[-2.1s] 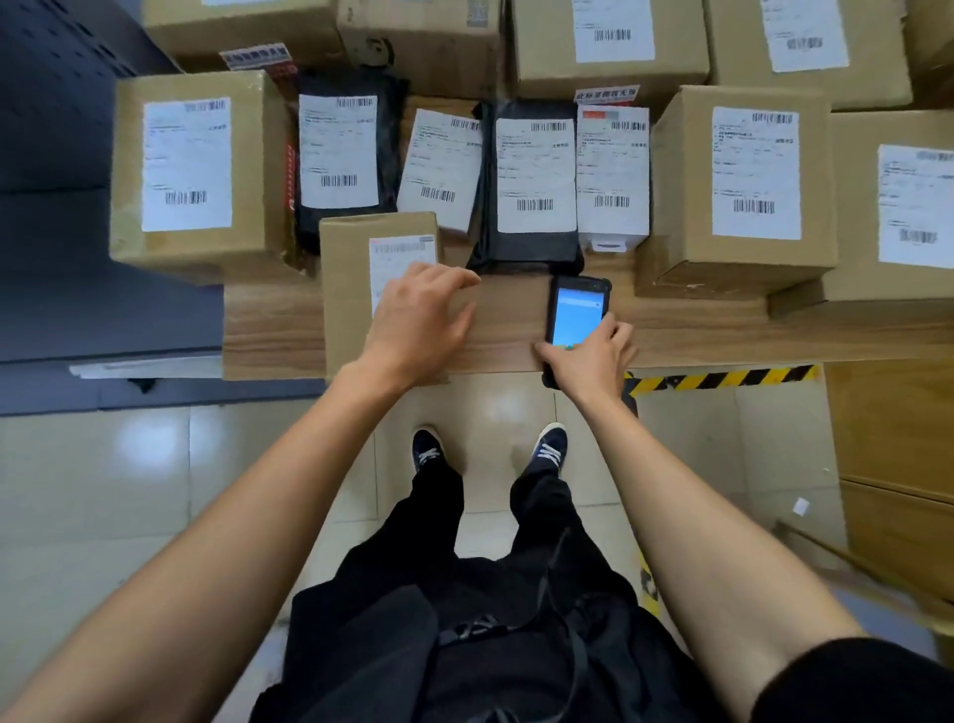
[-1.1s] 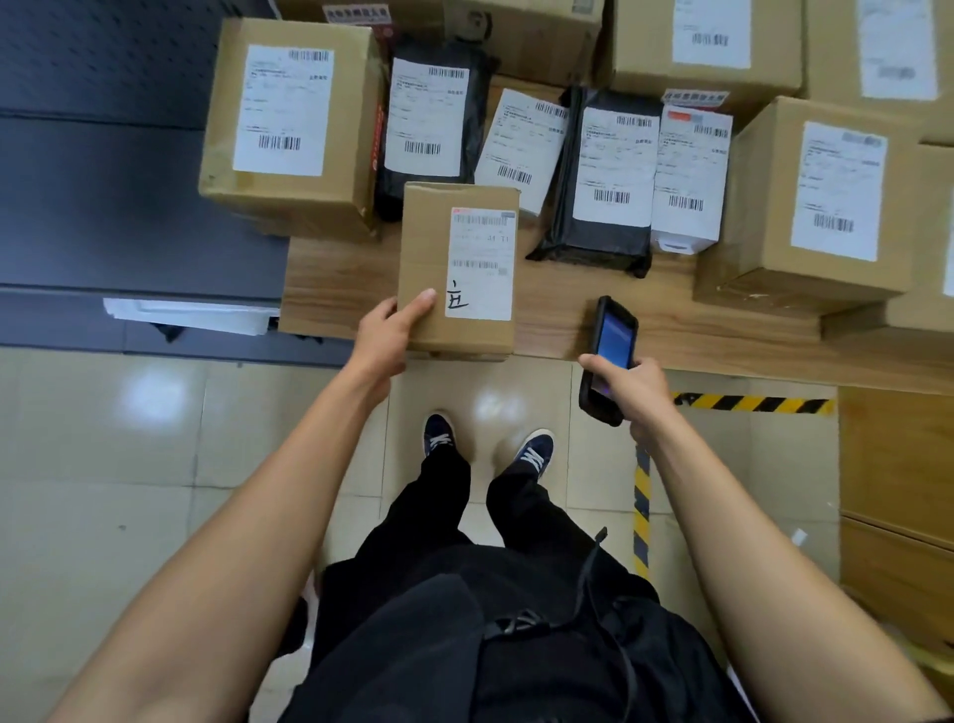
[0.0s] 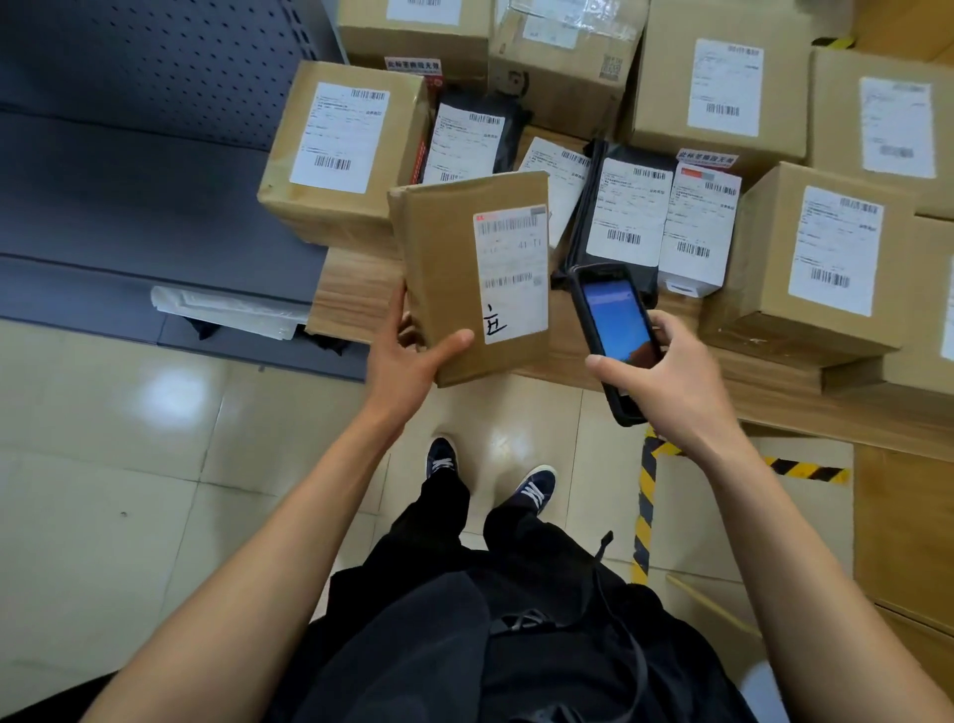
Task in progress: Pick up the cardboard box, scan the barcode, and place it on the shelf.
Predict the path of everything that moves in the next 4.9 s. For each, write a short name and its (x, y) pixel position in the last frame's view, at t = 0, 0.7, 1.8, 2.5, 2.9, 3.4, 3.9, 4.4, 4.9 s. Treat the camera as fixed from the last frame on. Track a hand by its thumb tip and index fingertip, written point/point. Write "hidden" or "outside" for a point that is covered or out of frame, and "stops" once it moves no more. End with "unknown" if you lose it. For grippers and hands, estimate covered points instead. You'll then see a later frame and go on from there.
black handheld barcode scanner: (617, 337) (554, 317) (576, 332) (585, 357) (580, 344) (441, 353) (214, 344) outside outside
small cardboard box with handwritten mark on label: (474, 277) (423, 241) (422, 240) (414, 233) (403, 250) (298, 326) (114, 359) outside outside
left hand: (470, 333)/(411, 276) (441, 298)/(351, 244) (451, 301)/(348, 250) (452, 294)/(347, 248) (432, 304)/(338, 263) (311, 377)/(228, 361) (102, 415)/(44, 405) outside outside
right hand: (587, 357)/(626, 320) (530, 347)/(577, 289) (559, 362)/(602, 301) (568, 391)/(610, 333) (563, 380)/(595, 316) (439, 397)/(453, 306) (202, 392)/(230, 283) outside outside

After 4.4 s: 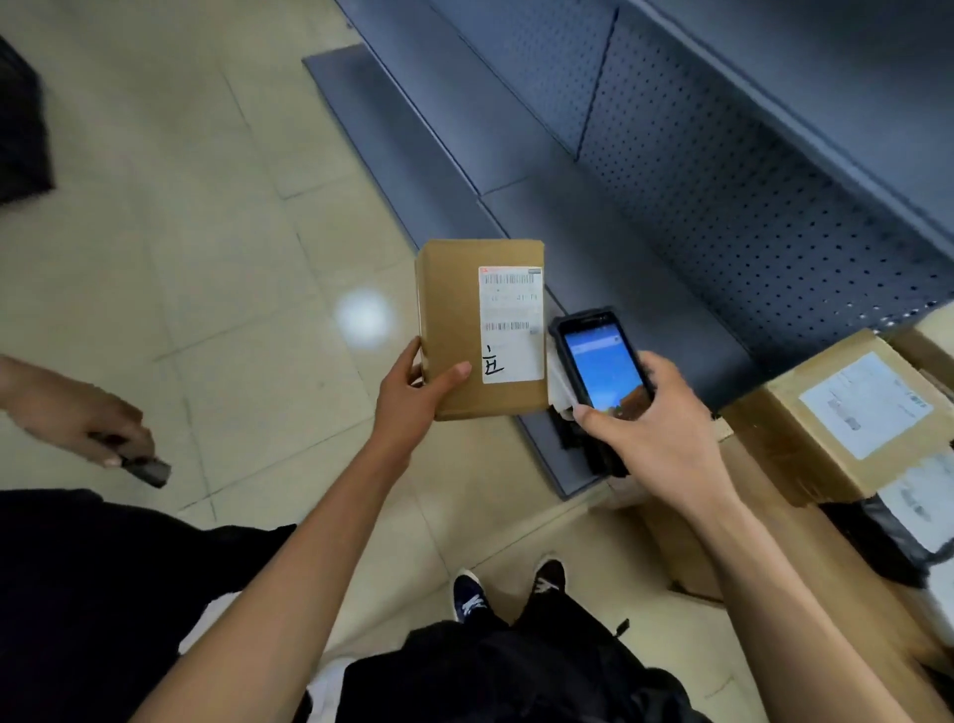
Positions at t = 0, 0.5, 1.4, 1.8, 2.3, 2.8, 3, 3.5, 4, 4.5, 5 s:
black handheld barcode scanner: (604, 379) (487, 227) (289, 37) outside outside outside outside outside outside outside outside
small cardboard box with handwritten mark on label: (481, 328) (379, 229) (194, 56) outside outside outside outside outside outside outside outside
left hand: (468, 365)/(428, 331) (367, 255)/(334, 245) (178, 74)/(172, 77) outside/(156, 3) outside outside outside outside outside outside outside
right hand: (576, 406)/(619, 367) (470, 257)/(497, 215) (270, 60)/(306, 15) outside outside outside outside outside outside outside outside

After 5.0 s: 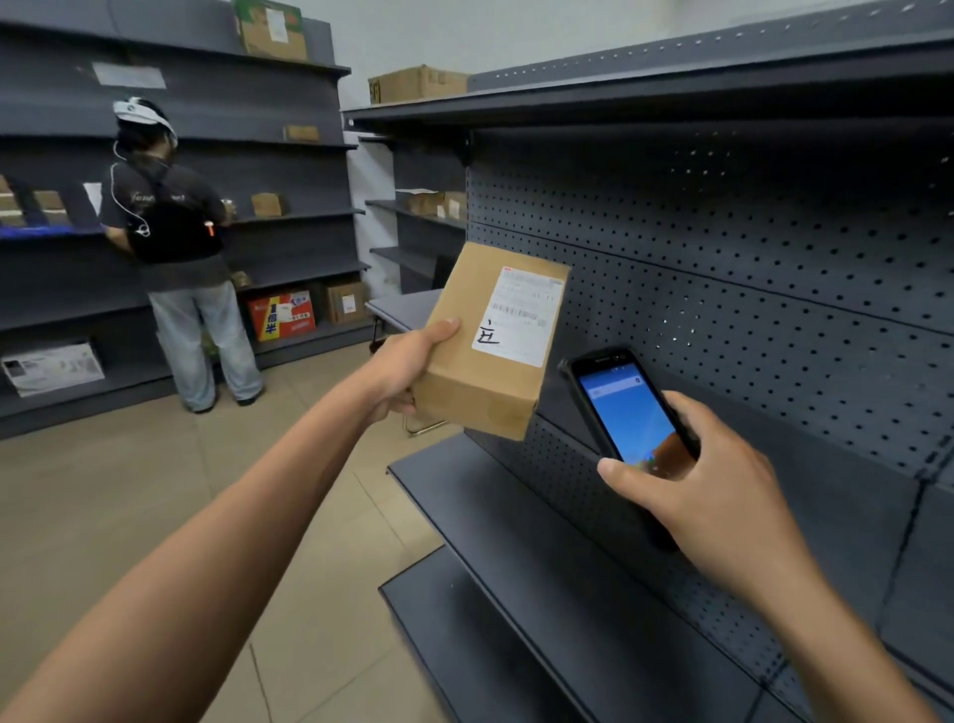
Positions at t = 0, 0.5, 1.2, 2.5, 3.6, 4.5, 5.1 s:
black handheld barcode scanner: (630, 429) (538, 355) (550, 332) (535, 356) hidden hidden hidden
small cardboard box with handwritten mark on label: (489, 340) (481, 295) (513, 315) (496, 287) hidden hidden hidden
left hand: (455, 316)/(450, 344) (457, 269)/(454, 297) (493, 279)/(482, 293) (515, 321)/(534, 299) outside unknown
right hand: (601, 462)/(637, 414) (511, 378)/(544, 351) (527, 348)/(557, 335) (511, 372)/(539, 357) unknown

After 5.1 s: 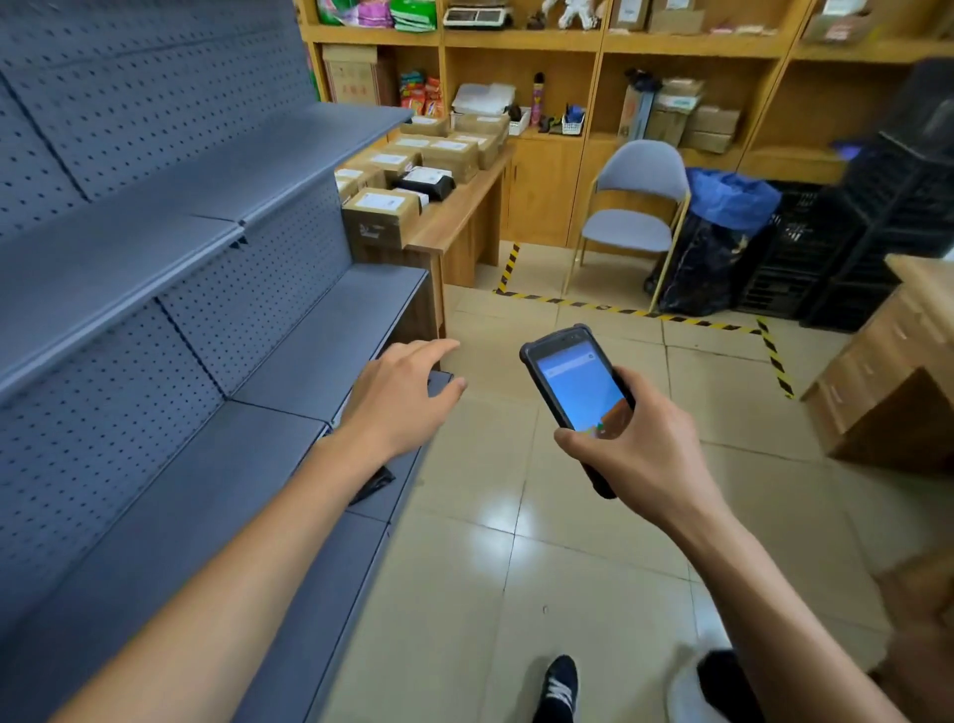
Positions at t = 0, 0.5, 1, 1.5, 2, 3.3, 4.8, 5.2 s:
black handheld barcode scanner: (578, 398) (595, 270) (559, 212) (528, 185) (528, 167) (455, 162) stops
larger cardboard box with white label: (382, 216) (382, 216) (382, 216) (382, 216) (382, 216) (383, 213) (386, 182) (387, 183)
left hand: (459, 375)/(454, 341) (504, 276)/(495, 257) (491, 227)/(482, 215) (476, 191)/(470, 183) (484, 179)/(476, 174) (397, 208)/(383, 219) (412, 182)/(392, 185) (414, 182)/(395, 186)
right hand: (562, 434)/(594, 381) (583, 290)/(607, 254) (551, 228)/(567, 199) (520, 196)/(536, 175) (523, 178)/(532, 163) (457, 171)/(456, 158) (459, 157)/(454, 160) (461, 157)/(454, 159)

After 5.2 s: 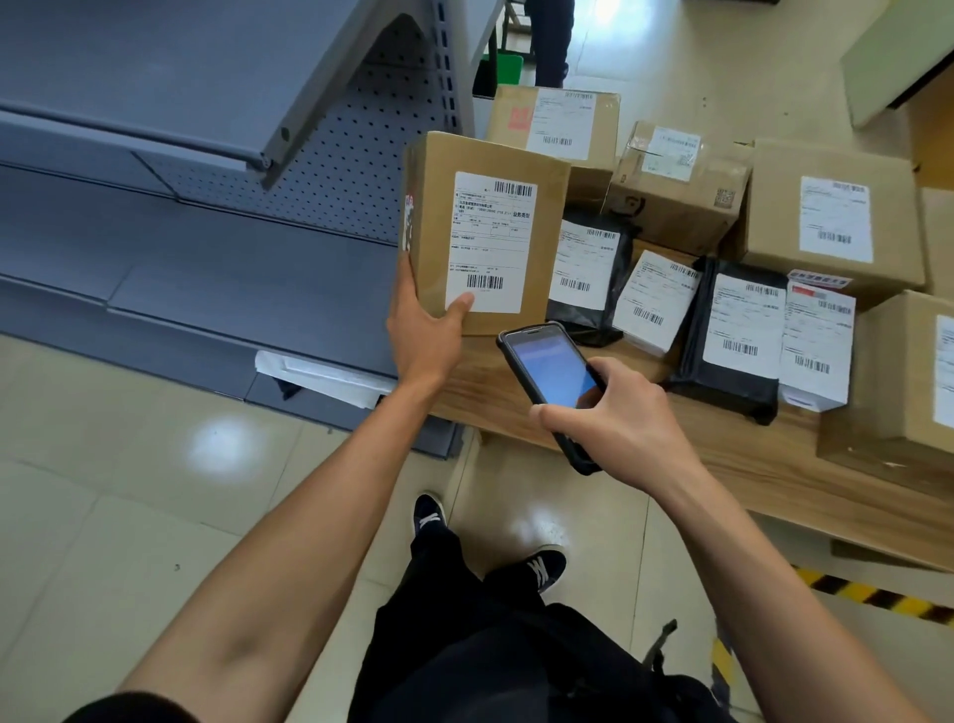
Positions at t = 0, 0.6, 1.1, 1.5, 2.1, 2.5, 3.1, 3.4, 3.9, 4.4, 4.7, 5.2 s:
black handheld barcode scanner: (553, 383) (485, 390) (228, 459) outside outside outside outside outside outside outside outside outside
larger cardboard box with white label: (486, 236) (395, 287) (151, 386) outside outside outside outside outside outside outside outside outside
left hand: (469, 295)/(412, 253) (381, 341)/(330, 313) (145, 448)/(105, 430) outside outside outside outside outside outside outside outside outside
right hand: (534, 409)/(570, 389) (465, 422)/(504, 379) (218, 500)/(242, 457) outside outside outside outside outside outside outside outside outside

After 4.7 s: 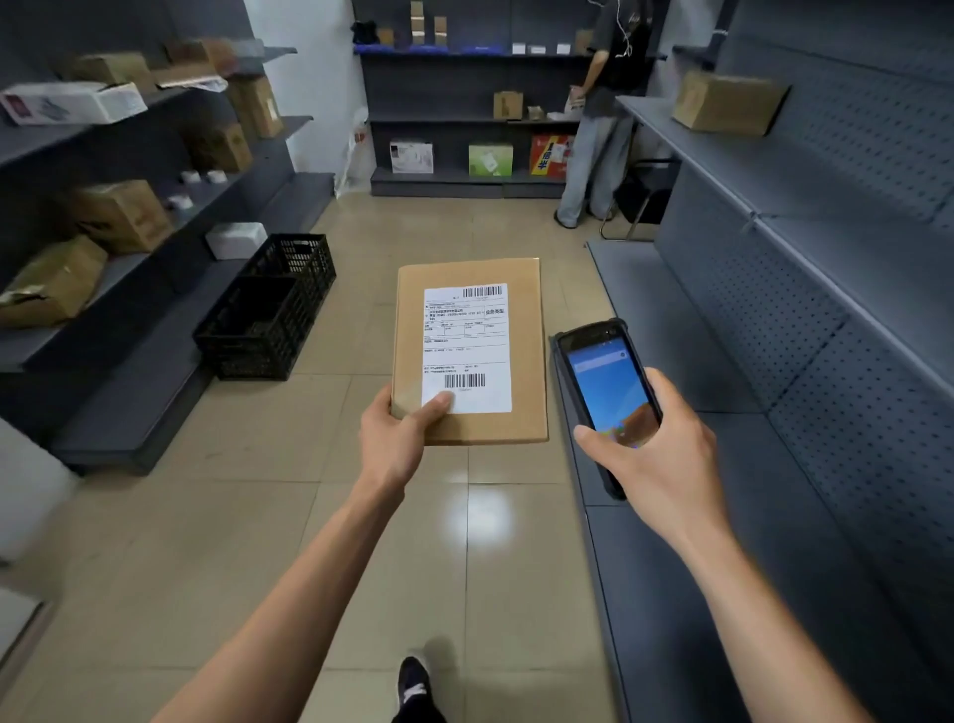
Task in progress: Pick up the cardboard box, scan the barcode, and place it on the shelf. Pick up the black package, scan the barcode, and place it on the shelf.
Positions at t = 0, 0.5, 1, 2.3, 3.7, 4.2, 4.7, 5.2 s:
black handheld barcode scanner: (610, 398) (549, 255) (634, 177) (736, 91) (764, 119) (741, 125) (739, 138) (644, 257)
larger cardboard box with white label: (470, 350) (465, 232) (559, 157) (751, 82) (765, 98) (748, 94) (748, 94) hidden
left hand: (446, 397)/(430, 388) (441, 258)/(432, 254) (535, 172)/(527, 176) (738, 64)/(725, 81) (761, 106)/(776, 89) (750, 115)/(771, 93) (767, 137)/(801, 122) (744, 273)/(804, 271)
right hand: (580, 428)/(619, 409) (527, 277)/(555, 261) (608, 195)/(635, 182) (711, 105)/(737, 87) (741, 135)/(766, 110) (715, 128)/(749, 133) (716, 157)/(736, 137) (633, 273)/(640, 250)

